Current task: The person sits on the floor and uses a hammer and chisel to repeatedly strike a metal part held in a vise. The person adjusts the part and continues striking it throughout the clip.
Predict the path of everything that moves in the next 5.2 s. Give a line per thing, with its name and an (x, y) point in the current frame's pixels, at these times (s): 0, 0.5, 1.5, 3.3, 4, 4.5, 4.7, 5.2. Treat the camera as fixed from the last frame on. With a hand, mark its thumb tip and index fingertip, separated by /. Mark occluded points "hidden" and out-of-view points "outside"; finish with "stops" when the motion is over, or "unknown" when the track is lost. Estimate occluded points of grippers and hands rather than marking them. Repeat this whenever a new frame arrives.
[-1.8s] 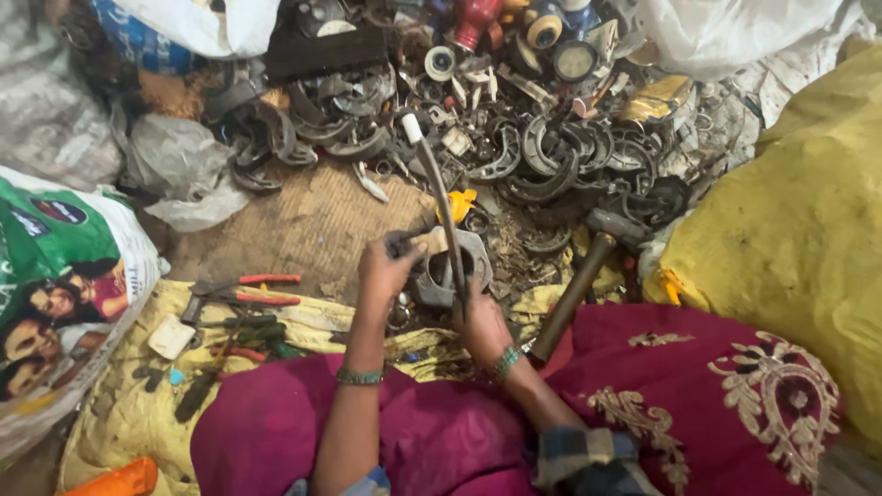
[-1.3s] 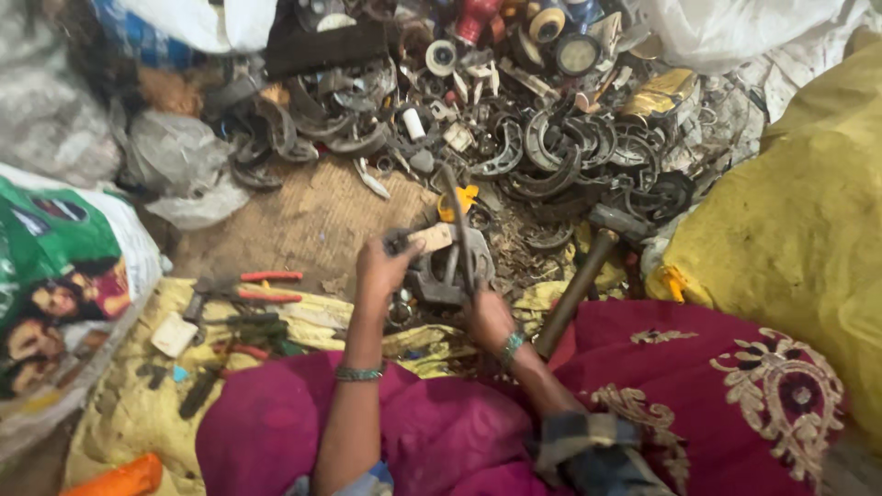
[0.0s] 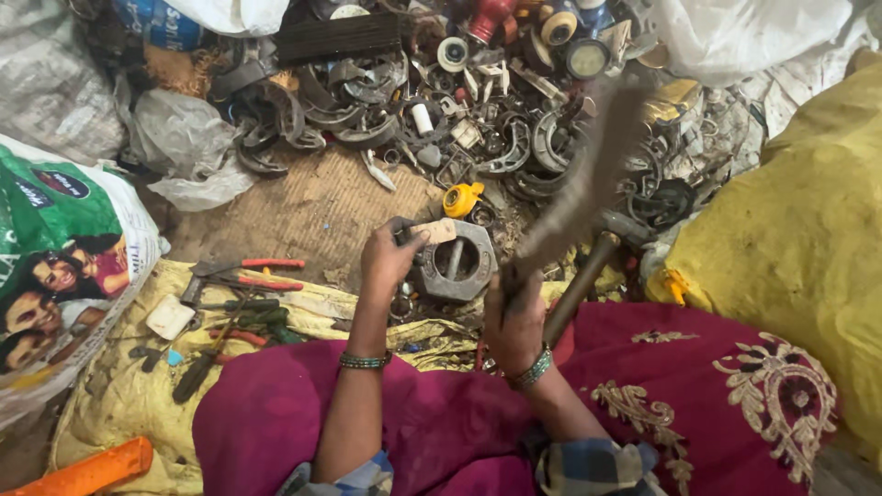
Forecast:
long machete-like blade: (572, 209) (528, 219) (509, 260) (500, 278) stops
small beige and black part: (427, 233) (424, 230) (435, 209) hidden hidden hidden hidden hidden
left hand: (427, 237)/(411, 230) (425, 233)/(409, 230) (450, 210)/(431, 196) unknown
right hand: (490, 290)/(505, 277) (479, 293)/(495, 280) (499, 267)/(521, 247) (482, 236)/(502, 202) (634, 147)/(644, 150) (611, 158)/(626, 160) (641, 142)/(649, 151) (611, 157)/(625, 143)

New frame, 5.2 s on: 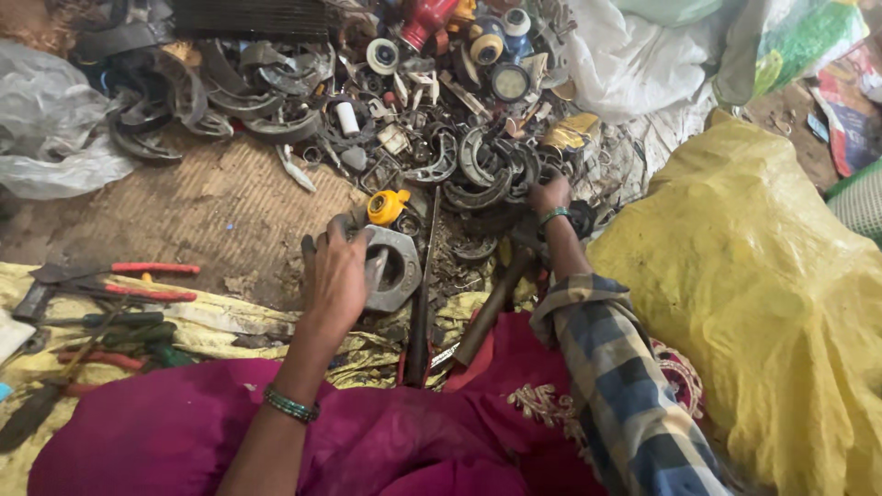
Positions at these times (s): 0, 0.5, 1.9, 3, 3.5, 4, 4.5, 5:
wooden-handled sledge hammer: (504, 287) (504, 287) (505, 281) (484, 258) (440, 265) (429, 286) (417, 278) (475, 259)
curved metal brake shoe: hidden (575, 153) (351, 229) (373, 227) stops
left hand: (375, 262)/(367, 231) (383, 255)/(381, 218) (359, 229)/(342, 227) (361, 242)/(358, 239) (359, 247)/(361, 254) stops
right hand: (526, 176)/(537, 165) (551, 142)/(545, 138) (501, 245)/(502, 258) (470, 260)/(494, 236) (425, 284)/(447, 253) (417, 289)/(440, 252) (414, 292)/(426, 258) (440, 283)/(471, 250)

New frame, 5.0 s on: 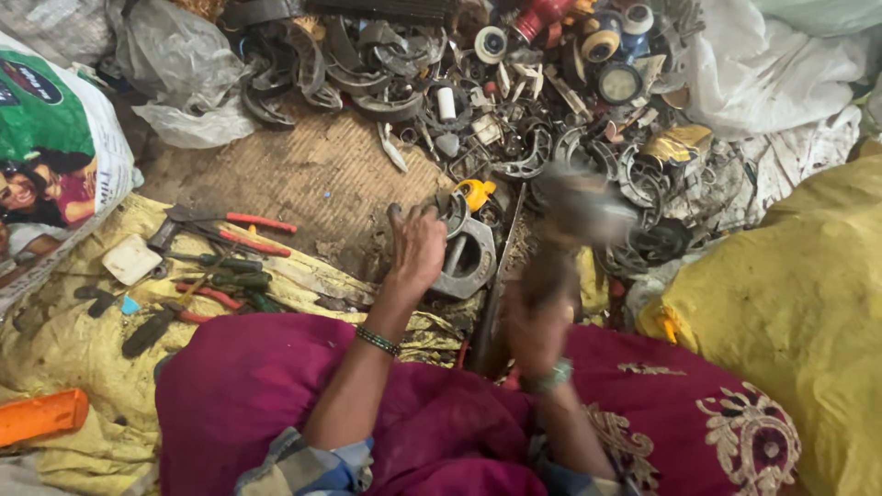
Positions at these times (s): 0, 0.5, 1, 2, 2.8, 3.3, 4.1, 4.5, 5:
wooden-handled sledge hammer: (554, 262) (598, 262) (544, 262) (506, 273) (586, 265) (529, 263) (579, 275) (529, 269) (483, 289)
left hand: (438, 229)/(437, 235) (441, 228)/(441, 235) (438, 225)/(440, 231) (435, 224)/(430, 226) (435, 227)/(433, 228) (430, 225)/(432, 220) (437, 226)/(437, 226) (441, 218)/(440, 212) (434, 220)/(435, 219)
right hand: (512, 280)/(550, 253) (546, 282)/(590, 258) (520, 286)/(550, 254) (492, 289)/(520, 254) (535, 286)/(585, 258) (511, 285)/(545, 250) (524, 291)/(567, 263) (511, 291)/(529, 267) (470, 296)/(496, 267)

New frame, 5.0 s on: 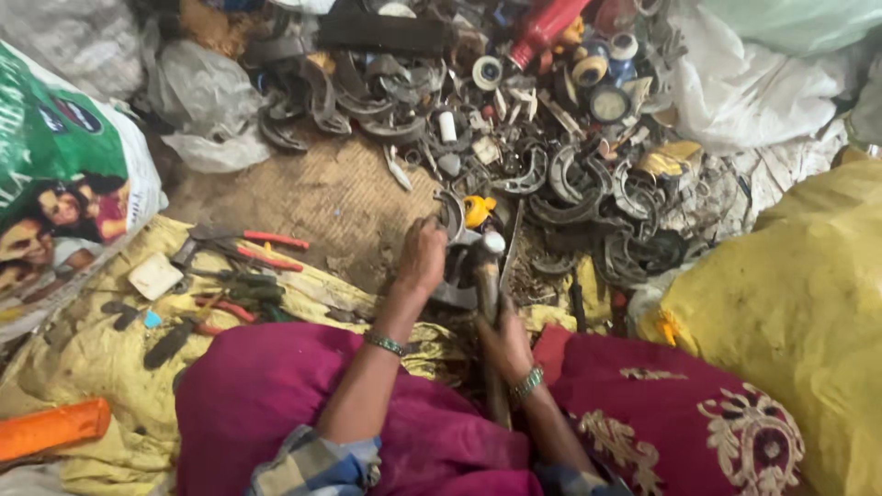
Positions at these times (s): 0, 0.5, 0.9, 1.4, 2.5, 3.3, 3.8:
wooden-handled sledge hammer: (488, 303) (553, 275) (498, 296) (486, 292) (503, 304) stops
curved metal brake shoe: (453, 216) (455, 214) (455, 214) (451, 216) (446, 228) (450, 254) (455, 249)
left hand: (439, 237)/(439, 237) (444, 237)/(443, 243) (446, 234)/(443, 231) (442, 239)/(441, 237) (451, 235)/(449, 225) (447, 227)/(430, 215) (443, 259)/(439, 258)
right hand: (475, 310)/(500, 281) (524, 304)/(560, 269) (486, 307)/(508, 272) (480, 304)/(500, 274) (494, 298)/(497, 290) (487, 303)/(500, 288) (487, 301)/(494, 292)

